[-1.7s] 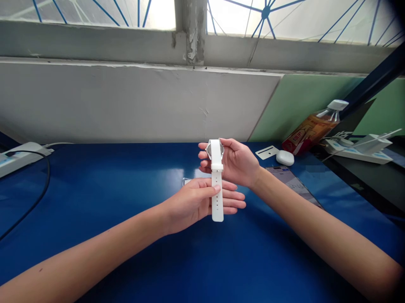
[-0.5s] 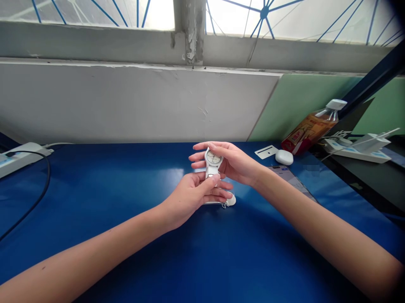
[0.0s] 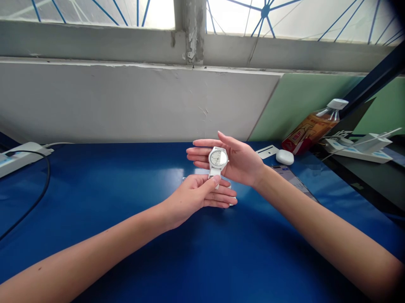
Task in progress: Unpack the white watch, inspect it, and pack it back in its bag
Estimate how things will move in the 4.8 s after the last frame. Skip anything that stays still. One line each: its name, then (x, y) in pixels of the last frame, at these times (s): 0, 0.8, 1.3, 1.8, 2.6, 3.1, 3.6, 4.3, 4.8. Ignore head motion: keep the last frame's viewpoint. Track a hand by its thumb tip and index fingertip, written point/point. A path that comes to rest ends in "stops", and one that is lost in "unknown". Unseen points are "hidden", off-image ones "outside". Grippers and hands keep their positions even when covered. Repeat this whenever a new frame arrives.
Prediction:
white wristwatch: (217, 164) (212, 160) (223, 180) (232, 179) (230, 185) (227, 187) (222, 190) hidden hidden
clear plastic bag with white card and tag: (188, 180) (188, 180) (188, 180) (213, 194) (211, 190) (212, 192) (212, 192) (213, 192) (217, 193)
left hand: (226, 174)/(232, 187) (220, 166)/(224, 177) (218, 187)/(225, 183) (222, 211)/(219, 180) (218, 201)/(215, 178) (220, 204)/(218, 180) (219, 204)/(217, 180) (220, 205)/(219, 182) (220, 204)/(224, 182)
right hand: (216, 132)/(196, 145) (226, 127)/(213, 129) (236, 189)/(229, 175) (245, 180)/(240, 178) (240, 190)/(230, 182) (240, 192)/(230, 189) (237, 198)/(224, 191) (225, 224)/(216, 192) (239, 189)/(235, 185)

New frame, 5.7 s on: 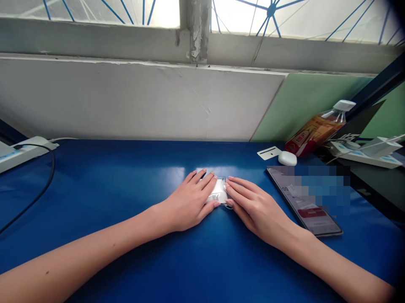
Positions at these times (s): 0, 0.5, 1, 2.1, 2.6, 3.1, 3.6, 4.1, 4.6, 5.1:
white wristwatch: hidden hidden hidden hidden hidden hidden (233, 187) (223, 191) stops
clear plastic bag with white card and tag: (216, 191) (216, 191) (217, 191) (219, 192) (218, 191) (224, 190) (230, 192) (226, 200) (224, 198) (223, 197)
left hand: (220, 203)/(220, 181) (220, 203)/(220, 180) (221, 203)/(221, 180) (222, 206)/(222, 179) (222, 207)/(216, 178) (220, 203)/(224, 177) (221, 209)/(216, 161) (222, 223)/(221, 175) (218, 225)/(218, 174) (215, 226)/(216, 174)
right hand: (230, 201)/(222, 189) (234, 199)/(224, 189) (236, 201)/(223, 187) (232, 191)/(223, 186) (241, 186)/(227, 174) (247, 190)/(235, 186) (247, 176)/(240, 177) (236, 201)/(229, 173) (237, 222)/(230, 173) (239, 220)/(232, 171)

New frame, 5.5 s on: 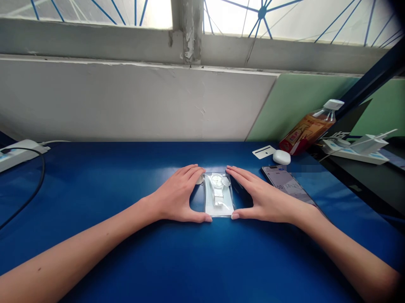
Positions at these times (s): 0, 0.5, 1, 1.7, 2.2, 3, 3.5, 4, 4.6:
clear plastic bag with white card and tag: (219, 195) (219, 195) (219, 190) (215, 188) (215, 188) (212, 190) (210, 191) (212, 186) (211, 192)
left hand: (211, 224)/(209, 171) (211, 224)/(209, 171) (206, 202)/(208, 167) (209, 207)/(209, 175) (209, 206)/(208, 174) (202, 208)/(199, 175) (201, 211)/(201, 175) (198, 199)/(203, 178) (198, 202)/(202, 178)
right hand: (235, 217)/(227, 170) (236, 218)/(226, 170) (233, 193)/(228, 172) (235, 198)/(227, 171) (235, 200)/(227, 171) (237, 203)/(228, 171) (235, 206)/(226, 172) (235, 188)/(227, 186) (233, 200)/(225, 172)

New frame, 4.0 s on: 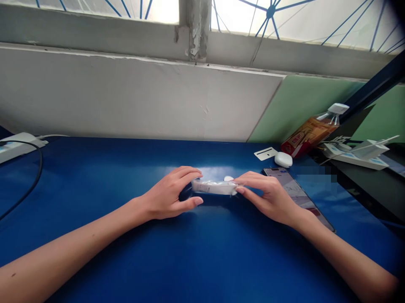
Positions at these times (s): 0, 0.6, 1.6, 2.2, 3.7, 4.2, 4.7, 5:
clear plastic bag with white card and tag: (215, 187) (214, 192) (213, 192) (213, 193) (211, 192) (207, 189) stops
left hand: (200, 199)/(206, 178) (200, 203)/(204, 178) (205, 213)/(205, 179) (205, 215)/(203, 178) (205, 210)/(207, 180) (199, 202)/(202, 175) (204, 203)/(205, 175) (203, 202)/(206, 177)
right hand: (238, 189)/(230, 187) (235, 201)/(227, 172) (236, 209)/(226, 177) (237, 211)/(226, 174) (236, 193)/(222, 176) (234, 191)/(224, 181) (231, 194)/(222, 186) (228, 200)/(220, 191)

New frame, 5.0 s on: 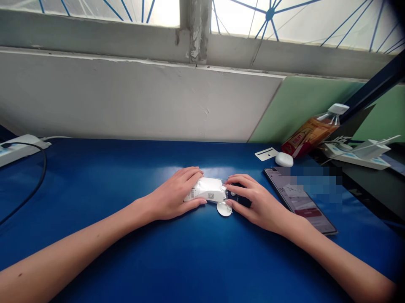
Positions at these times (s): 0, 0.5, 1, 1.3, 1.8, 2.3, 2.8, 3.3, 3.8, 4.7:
white wristwatch: hidden hidden (227, 189) (230, 188) (232, 192) (232, 188) (249, 162) (241, 168) (228, 180) (213, 167)
clear plastic bag with white card and tag: (208, 190) (209, 193) (207, 190) (206, 189) (206, 191) (206, 189) (208, 189) (203, 180) stops
left hand: (205, 202)/(208, 178) (207, 207)/(210, 178) (206, 202)/(206, 176) (206, 201)/(207, 176) (205, 203)/(207, 178) (205, 201)/(206, 178) (204, 201)/(204, 178) (202, 188)/(199, 155) (210, 192)/(216, 192) (219, 182)/(231, 194)
right hand: (230, 201)/(221, 191) (229, 198)/(223, 191) (234, 193)/(228, 186) (237, 192)/(232, 185) (231, 200)/(226, 186) (232, 195)/(225, 183) (256, 168)/(251, 157) (252, 174)/(243, 161) (236, 185)/(228, 175) (215, 139)/(195, 148)

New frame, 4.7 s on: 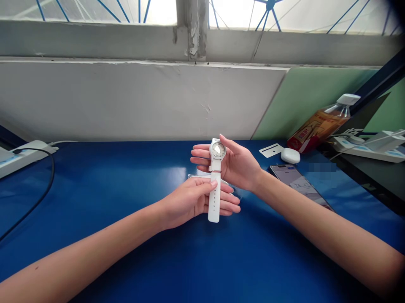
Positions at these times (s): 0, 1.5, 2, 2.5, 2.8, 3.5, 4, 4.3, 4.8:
right hand: (217, 137)/(197, 146) (217, 138)/(192, 150) (216, 140)/(194, 151) (220, 129)/(216, 145) (216, 132)/(213, 146) (213, 140)/(196, 145) (208, 151)/(194, 153) (208, 151)/(193, 150) (211, 144)/(195, 150)

